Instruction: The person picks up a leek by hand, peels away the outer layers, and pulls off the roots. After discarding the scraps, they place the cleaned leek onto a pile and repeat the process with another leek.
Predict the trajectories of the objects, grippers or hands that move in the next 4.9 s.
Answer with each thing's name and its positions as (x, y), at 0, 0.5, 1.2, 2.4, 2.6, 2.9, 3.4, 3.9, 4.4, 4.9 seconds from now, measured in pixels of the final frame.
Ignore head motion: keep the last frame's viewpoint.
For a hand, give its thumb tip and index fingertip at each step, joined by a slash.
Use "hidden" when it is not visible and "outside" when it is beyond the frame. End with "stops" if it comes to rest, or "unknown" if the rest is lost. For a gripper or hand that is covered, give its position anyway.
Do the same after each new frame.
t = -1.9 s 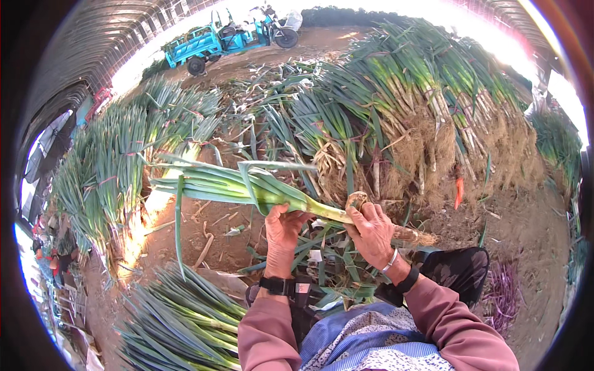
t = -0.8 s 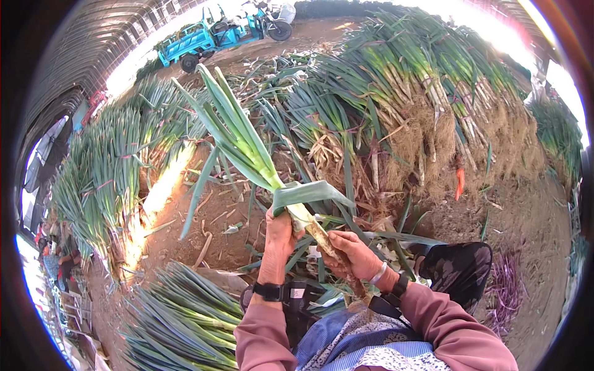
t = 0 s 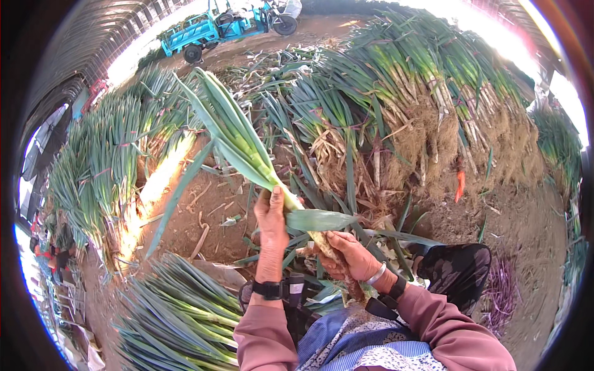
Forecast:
thick leek with green leaves: (277, 185) (287, 151) (253, 190) (253, 184) (258, 184) (235, 187) (242, 190) (232, 192) (228, 190) (222, 190)
left hand: (277, 188)/(284, 187) (334, 223)/(330, 229) (264, 189)/(261, 184) (258, 190)/(272, 185) (254, 192)/(270, 187) (234, 191)/(247, 183) (243, 190)/(248, 187) (235, 193)/(240, 192) (233, 192)/(237, 189) (213, 191)/(232, 183)
right hand: (331, 231)/(318, 249) (342, 203)/(334, 214) (350, 259)/(350, 254) (316, 218)/(317, 221) (325, 222)/(329, 223) (361, 242)/(364, 236) (301, 233)/(303, 220) (300, 265)/(301, 261) (365, 284)/(362, 279) (315, 270)/(313, 266)

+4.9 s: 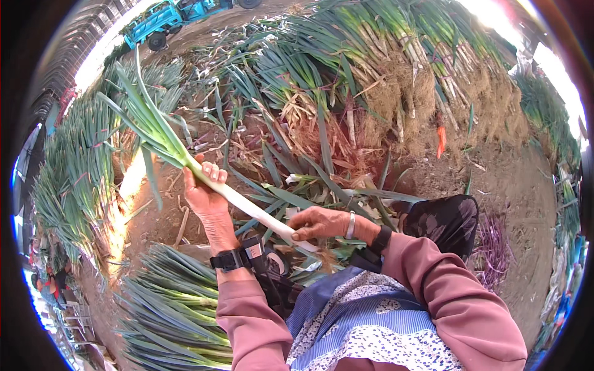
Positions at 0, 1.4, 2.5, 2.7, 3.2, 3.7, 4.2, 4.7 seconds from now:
thick leek with green leaves: (190, 162) (133, 239) hidden hidden hidden hidden hidden hidden
leek with long white stalk: hidden hidden hidden hidden (324, 112) (313, 104) (296, 122) (324, 136)
leek with long dark leaves: hidden hidden hidden hidden hidden (308, 97) (308, 129) (313, 128)
left hand: (183, 165)/(200, 154) (128, 228)/(130, 233) (144, 292)/(138, 287) (213, 183)/(212, 177) (288, 186)/(293, 187) (293, 188)/(298, 190) (293, 178)/(294, 182) (328, 201)/(327, 207)
right hand: (295, 234)/(294, 231) (376, 211)/(389, 227) (326, 213)/(324, 204) (333, 191)/(334, 187) (348, 156)/(354, 148) (329, 159)/(328, 160) (323, 177)/(329, 175) (317, 182)/(315, 186)

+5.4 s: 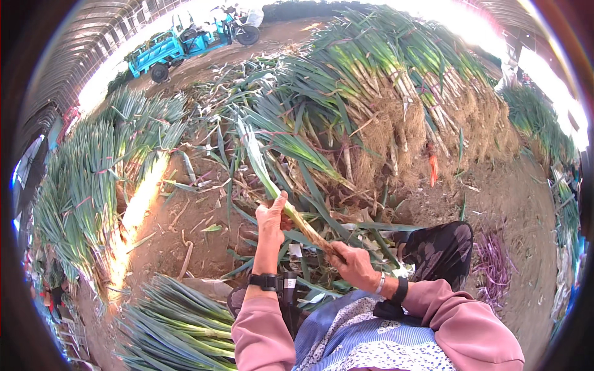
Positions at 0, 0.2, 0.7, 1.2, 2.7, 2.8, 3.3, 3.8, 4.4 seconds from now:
leek with long white stalk: (283, 202) (285, 208) (308, 206) (316, 181) (250, 209) (253, 210) (226, 171) (239, 198) (228, 198)
left hand: (283, 193)/(281, 202) (282, 201)/(283, 204) (307, 212)/(317, 207) (317, 193)/(319, 176) (256, 218)/(258, 207) (259, 214)/(260, 208) (326, 250)/(323, 242) (251, 201)/(256, 197) (241, 197)/(242, 203)
right hand: (332, 258)/(333, 251) (339, 263)/(340, 252) (397, 221)/(398, 206) (403, 212)/(407, 196) (333, 232)/(333, 233) (333, 235)/(332, 245) (320, 228)/(315, 248) (308, 237)/(309, 230) (328, 279)/(328, 274)

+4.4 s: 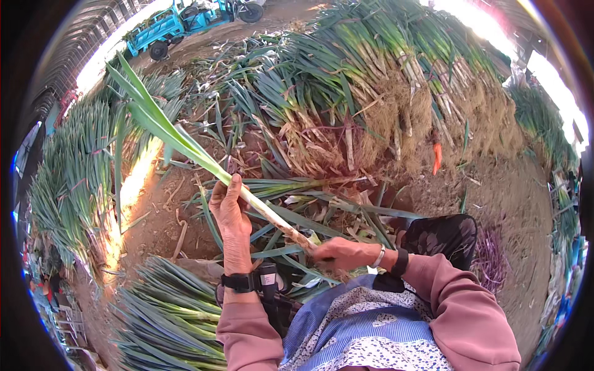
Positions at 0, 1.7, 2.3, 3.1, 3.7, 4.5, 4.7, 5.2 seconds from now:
leek with long white stalk: (223, 176) (207, 188) (206, 184) (200, 187) (180, 202) (172, 211) stops
left hand: (236, 176)/(237, 182) (216, 176)/(216, 183) (213, 179)/(214, 187) (201, 185)/(206, 185) (171, 203)/(185, 196) (153, 204)/(171, 203) (158, 201)/(178, 205) (162, 202)/(186, 204)
right hand: (325, 265)/(326, 260) (291, 223)/(296, 218) (307, 210)/(307, 211) (300, 205)/(299, 205) (326, 222)/(327, 202) (347, 224)/(350, 214) (303, 222)/(302, 213) (286, 228)/(284, 222)

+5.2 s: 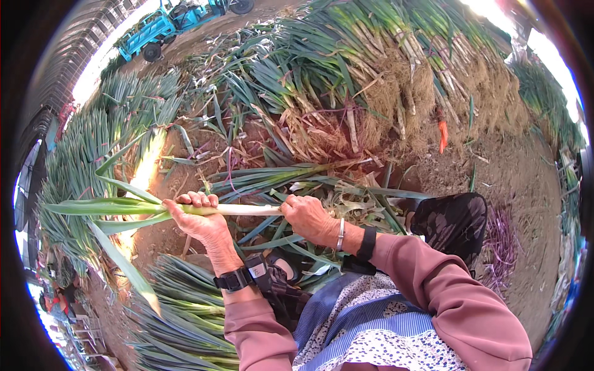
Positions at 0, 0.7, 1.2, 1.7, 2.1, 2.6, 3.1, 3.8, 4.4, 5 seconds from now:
leek with long white stalk: (175, 209) (173, 213) (173, 215) (174, 215) (165, 227) (169, 220) (175, 212) (172, 217) (177, 211) (178, 228)
left hand: (162, 201)/(186, 201) (155, 208)/(182, 210) (150, 212)/(175, 210) (157, 210)/(180, 209) (147, 221)/(169, 219) (148, 215)/(173, 214) (158, 208)/(188, 209) (145, 223)/(179, 215) (156, 202)/(183, 203) (156, 225)/(182, 223)
right hand: (291, 216)/(288, 210) (331, 185)/(329, 186) (314, 219)/(317, 200) (309, 213)/(309, 204) (384, 191)/(386, 186) (329, 219)/(323, 212) (328, 221)/(327, 214) (339, 209)/(331, 195) (330, 240)/(329, 236) (337, 199)/(342, 172)

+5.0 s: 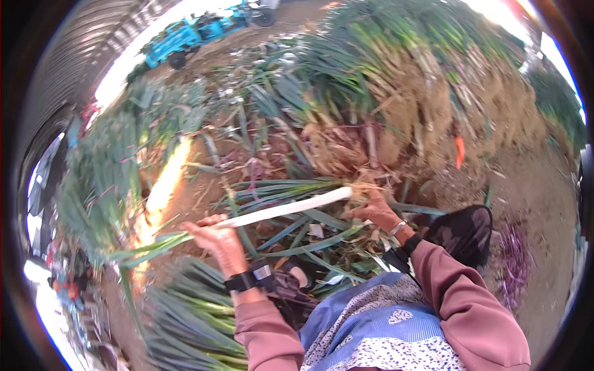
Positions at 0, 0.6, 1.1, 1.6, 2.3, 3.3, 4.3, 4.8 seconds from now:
leek with long white stalk: (200, 231) (135, 370) outside hidden hidden hidden hidden hidden
leek with long dark leaves: (304, 185) (304, 185) (304, 185) (304, 185) (326, 191) (325, 169) (367, 182) (288, 156)
purple tie string: (253, 174) (253, 174) (253, 174) (253, 174) (253, 174) (253, 174) (456, 73) (515, 233)
left hand: (179, 226)/(204, 227) (122, 364)/(136, 368) outside (241, 191)/(248, 190) (289, 195)/(296, 200) (324, 178)/(324, 173) (374, 196)/(373, 191) (316, 173)/(315, 166)
right hand: (351, 212)/(356, 187) (392, 169)/(395, 181) (377, 201)/(377, 191) (372, 197)/(375, 195) (358, 199)/(357, 195) (349, 202)/(355, 195) (485, 90)/(483, 88) (549, 234)/(547, 235)

